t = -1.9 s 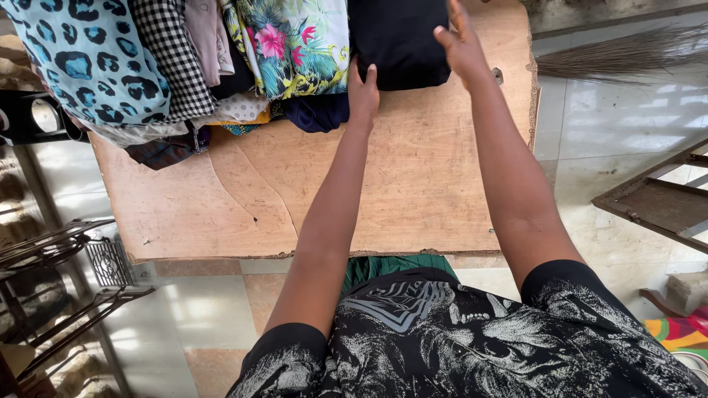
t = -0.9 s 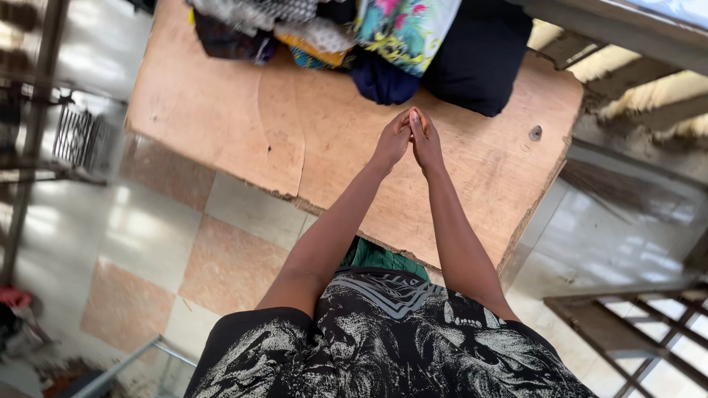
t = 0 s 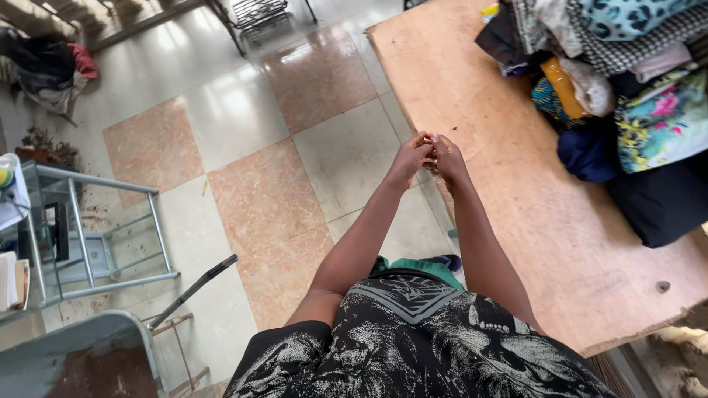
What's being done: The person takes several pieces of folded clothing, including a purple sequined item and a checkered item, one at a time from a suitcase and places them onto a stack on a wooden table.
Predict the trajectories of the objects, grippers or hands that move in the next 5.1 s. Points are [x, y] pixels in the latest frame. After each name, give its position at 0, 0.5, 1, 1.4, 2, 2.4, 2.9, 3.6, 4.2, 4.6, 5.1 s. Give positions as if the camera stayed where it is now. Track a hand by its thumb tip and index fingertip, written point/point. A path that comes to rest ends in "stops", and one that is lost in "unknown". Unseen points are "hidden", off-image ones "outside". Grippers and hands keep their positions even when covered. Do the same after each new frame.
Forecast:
left hand: [432, 142]/[437, 135] [307, 150]/[310, 140] [258, 141]/[251, 130] [250, 84]/[243, 78] outside outside outside outside outside outside outside
right hand: [435, 135]/[423, 137] [301, 142]/[298, 147] [252, 136]/[249, 135] [244, 78]/[243, 80] outside outside outside outside outside outside outside

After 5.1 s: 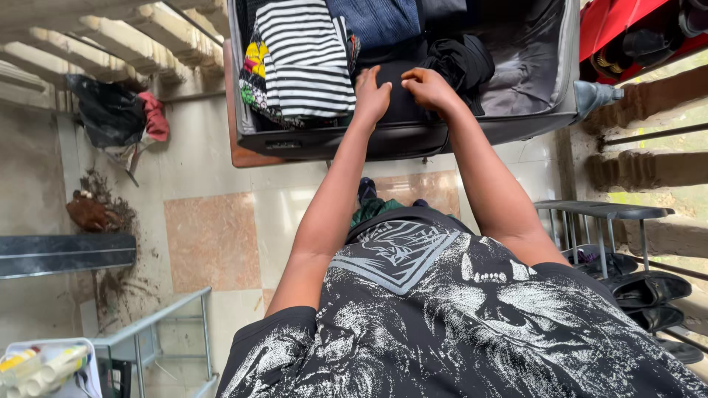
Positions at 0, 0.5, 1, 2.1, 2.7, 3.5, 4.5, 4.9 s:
folded black garment with pale lining: [398, 97] [400, 78] [398, 71] [449, 48] [456, 20] [494, 53] outside outside
left hand: [389, 83]/[375, 65] [400, 76]/[360, 58] [394, 72]/[358, 58] [365, 15]/[411, 20] [423, 18]/outside [432, 63]/[464, 56] [491, 378]/[520, 377] outside
right hand: [404, 84]/[402, 80] [408, 71]/[419, 71] [398, 69]/[404, 68] unknown

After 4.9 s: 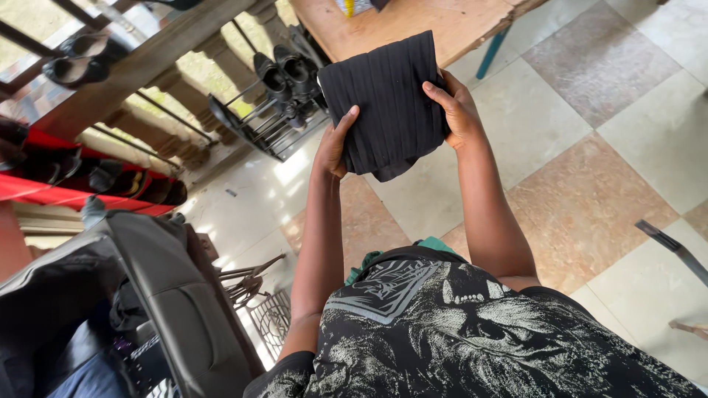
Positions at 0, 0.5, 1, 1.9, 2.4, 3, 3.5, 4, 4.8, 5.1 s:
folded black garment with pale lining: [385, 105] [454, 99] [492, 47] [480, 6] outside outside outside outside outside outside
left hand: [354, 110]/[357, 109] [454, 78]/[446, 76] outside/[484, 1] outside outside outside outside outside outside outside
right hand: [425, 84]/[420, 68] [528, 64]/[519, 57] outside outside outside outside outside outside outside outside

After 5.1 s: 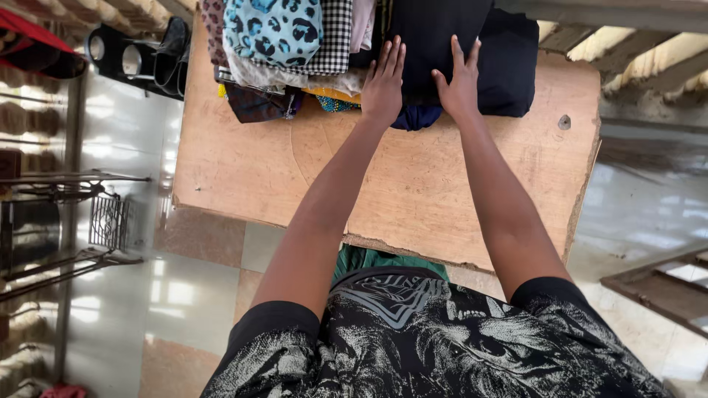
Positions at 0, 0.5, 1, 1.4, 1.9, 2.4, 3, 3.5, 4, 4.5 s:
folded black garment with pale lining: [434, 44] [446, 36] [446, 36] [446, 36] hidden hidden hidden hidden hidden hidden
left hand: [399, 81]/[403, 46] [357, 149]/[352, 128] [238, 232]/[240, 215] [162, 295]/[146, 286] [126, 346]/[114, 336] [100, 345]/[94, 337] [12, 293]/[7, 287] outside outside outside
right hand: [435, 75]/[456, 38] [354, 141]/[355, 129] [232, 225]/[232, 217] [145, 305]/[146, 297] [110, 355]/[114, 346] [85, 354]/[91, 346] outside/[4, 296] outside outside outside

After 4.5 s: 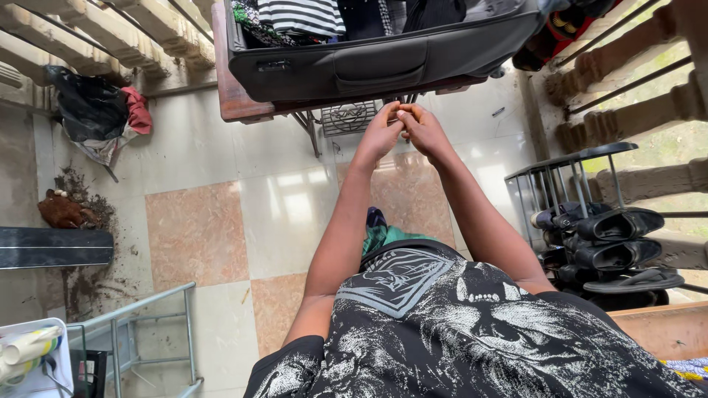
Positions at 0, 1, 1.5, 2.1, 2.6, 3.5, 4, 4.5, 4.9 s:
black pleated garment: [434, 13] [434, 13] [429, 33] [429, 37] [431, 42] outside outside outside [506, 48]
left hand: [404, 118]/[400, 102] outside outside outside [441, 6]/outside outside outside outside outside
right hand: [401, 112]/[397, 110] outside outside outside outside outside outside outside outside

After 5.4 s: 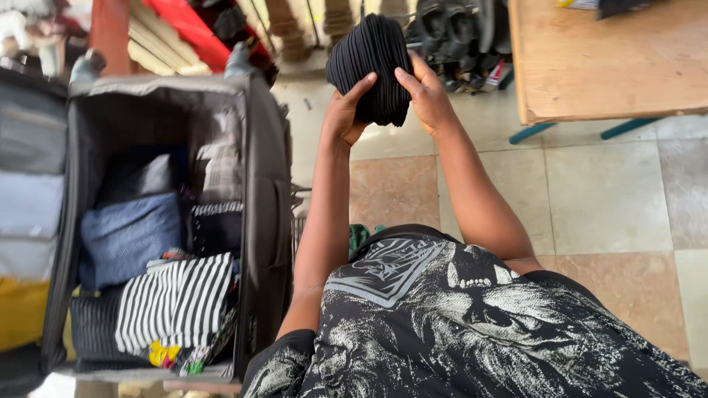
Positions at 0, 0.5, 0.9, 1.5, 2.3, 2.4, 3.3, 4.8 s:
black pleated garment: [371, 69] [537, 58] [627, 87] outside outside outside outside outside
left hand: [369, 78]/[372, 73] [531, 56]/[532, 61] [625, 79]/[614, 79] outside outside outside outside outside
right hand: [398, 72]/[390, 52] [572, 67]/[555, 61] [665, 99]/[646, 93] outside outside outside outside outside

